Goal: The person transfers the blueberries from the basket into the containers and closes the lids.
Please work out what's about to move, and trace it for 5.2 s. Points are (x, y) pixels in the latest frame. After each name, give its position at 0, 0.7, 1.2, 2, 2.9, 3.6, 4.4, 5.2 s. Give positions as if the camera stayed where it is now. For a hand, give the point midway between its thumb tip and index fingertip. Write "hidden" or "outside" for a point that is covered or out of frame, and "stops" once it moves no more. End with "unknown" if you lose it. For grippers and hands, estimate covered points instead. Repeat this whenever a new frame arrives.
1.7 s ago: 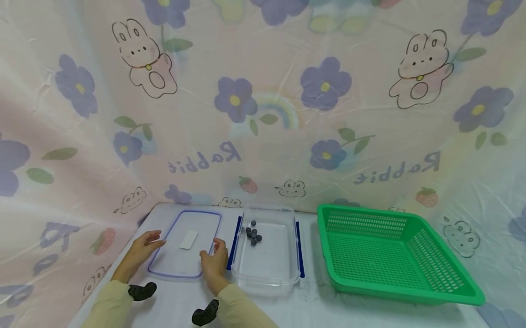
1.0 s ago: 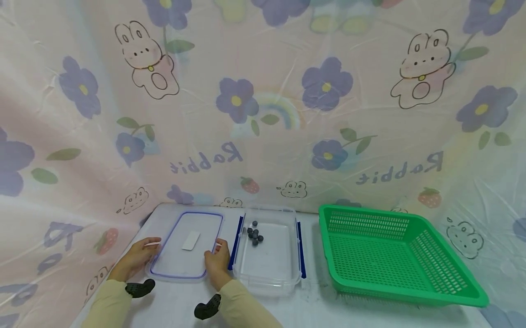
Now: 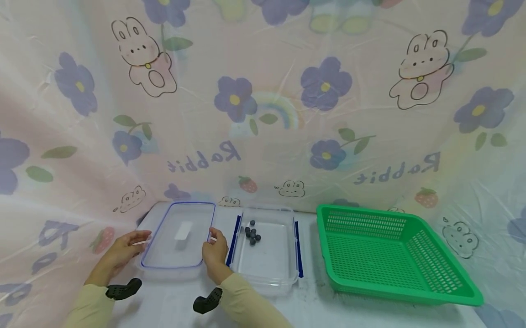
clear plastic lid with blue rim: (181, 234) (187, 221) (207, 214) (242, 213) (261, 212) (270, 195) (267, 218) (265, 235)
left hand: (147, 243) (151, 230) (172, 221) (206, 218) (229, 209) (235, 199) (232, 212) (239, 222)
right hand: (208, 239) (215, 224) (239, 213) (277, 207) (297, 205) (306, 203) (300, 221) (298, 231)

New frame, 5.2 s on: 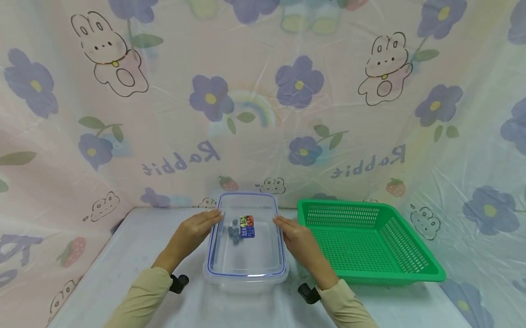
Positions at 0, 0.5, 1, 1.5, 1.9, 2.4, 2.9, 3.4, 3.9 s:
left hand: (220, 223) (220, 225) (221, 227) (223, 227) (224, 228) (223, 228) (220, 237) (223, 245) (224, 243)
right hand: (279, 227) (276, 226) (276, 225) (276, 226) (276, 228) (276, 229) (275, 236) (277, 246) (277, 243)

